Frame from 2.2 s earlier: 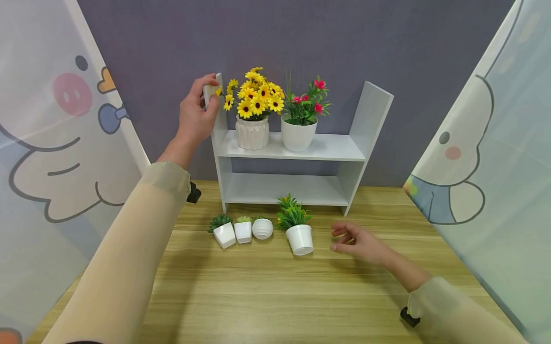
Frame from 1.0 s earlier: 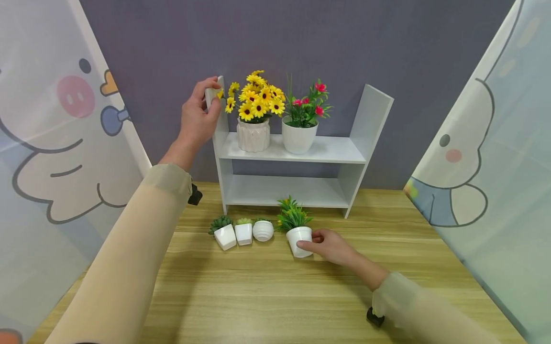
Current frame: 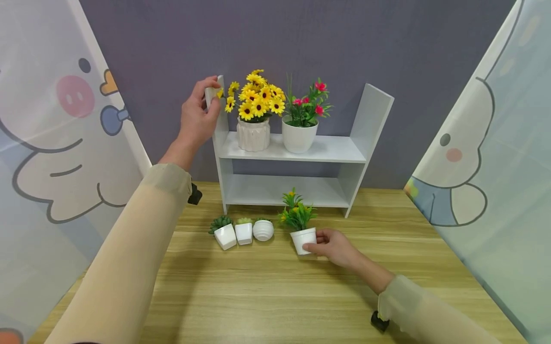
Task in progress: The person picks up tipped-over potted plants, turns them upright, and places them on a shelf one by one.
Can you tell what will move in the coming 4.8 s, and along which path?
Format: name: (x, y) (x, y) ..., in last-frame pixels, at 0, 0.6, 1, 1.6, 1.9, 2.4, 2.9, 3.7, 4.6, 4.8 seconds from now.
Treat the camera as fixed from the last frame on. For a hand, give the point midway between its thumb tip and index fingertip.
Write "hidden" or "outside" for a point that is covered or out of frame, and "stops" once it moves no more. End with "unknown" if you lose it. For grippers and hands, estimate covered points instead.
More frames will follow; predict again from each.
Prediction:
leafy yellow-flowered plant in a white pot: (301, 229) (302, 229) (302, 230) (305, 232) (304, 231) (304, 231) (312, 217) (331, 183) (350, 143) (350, 139)
right hand: (308, 246) (308, 247) (307, 247) (303, 242) (301, 241) (305, 243) (313, 230) (333, 203) (349, 162) (351, 161)

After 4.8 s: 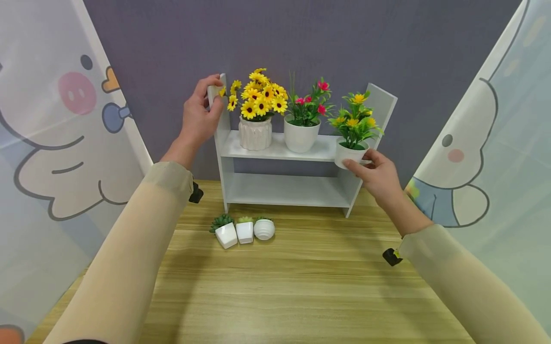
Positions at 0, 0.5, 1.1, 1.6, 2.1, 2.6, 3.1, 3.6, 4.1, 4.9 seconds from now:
leafy yellow-flowered plant in a white pot: (353, 139) (352, 134) (349, 132) stops
right hand: (353, 161) (351, 152) (350, 145) (349, 143) (349, 141) (354, 143) (350, 168) (328, 203) (302, 225) (269, 233)

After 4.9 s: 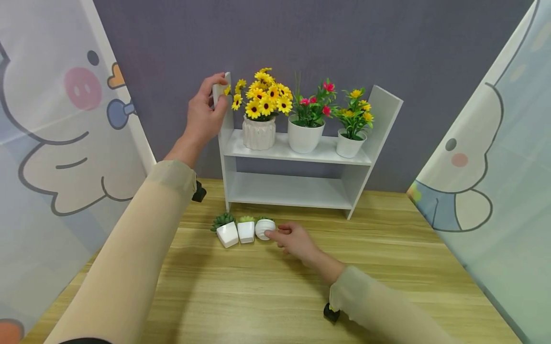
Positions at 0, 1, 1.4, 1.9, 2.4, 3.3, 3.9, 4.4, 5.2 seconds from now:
green succulent in a round ribbed white pot: (265, 229) (266, 229) (267, 230) (267, 231) (269, 232) (272, 234) (272, 234) (273, 233) (305, 212)
right hand: (270, 233) (264, 235) (265, 236) (267, 239) (270, 239) (272, 242) (272, 241) (273, 240) (307, 217)

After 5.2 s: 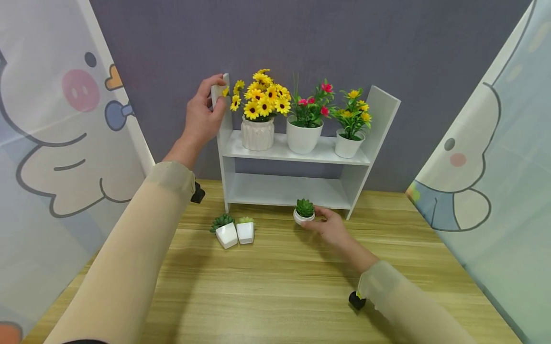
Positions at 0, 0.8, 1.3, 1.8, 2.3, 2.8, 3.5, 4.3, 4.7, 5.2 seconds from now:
green succulent in a round ribbed white pot: (304, 212) (331, 198) (335, 197) (335, 195) stops
right hand: (306, 217) (332, 203) (338, 202) (339, 201) (339, 198) (340, 198) (345, 201) (303, 225) (283, 230) (258, 233)

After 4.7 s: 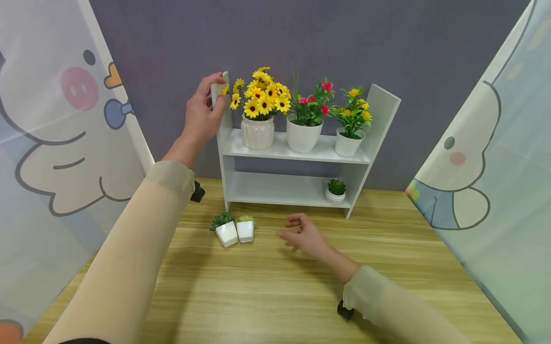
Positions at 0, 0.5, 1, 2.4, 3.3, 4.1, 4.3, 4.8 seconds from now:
light green succulent in a square white pot: (245, 229) (245, 229) (245, 229) (249, 228) (256, 228) stops
right hand: (283, 229) (258, 232) (245, 234) (247, 230) (256, 234) (260, 237) stops

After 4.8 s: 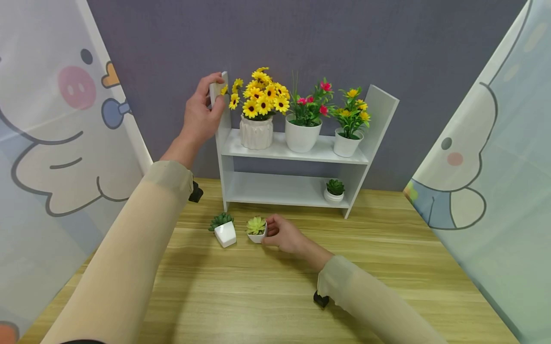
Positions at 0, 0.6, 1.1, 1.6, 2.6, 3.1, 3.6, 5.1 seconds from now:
light green succulent in a square white pot: (257, 229) (258, 230) (258, 230) (264, 224) (290, 196) (291, 192) stops
right hand: (261, 238) (261, 239) (260, 239) (267, 228) (294, 198) (295, 194) (294, 192) (299, 211)

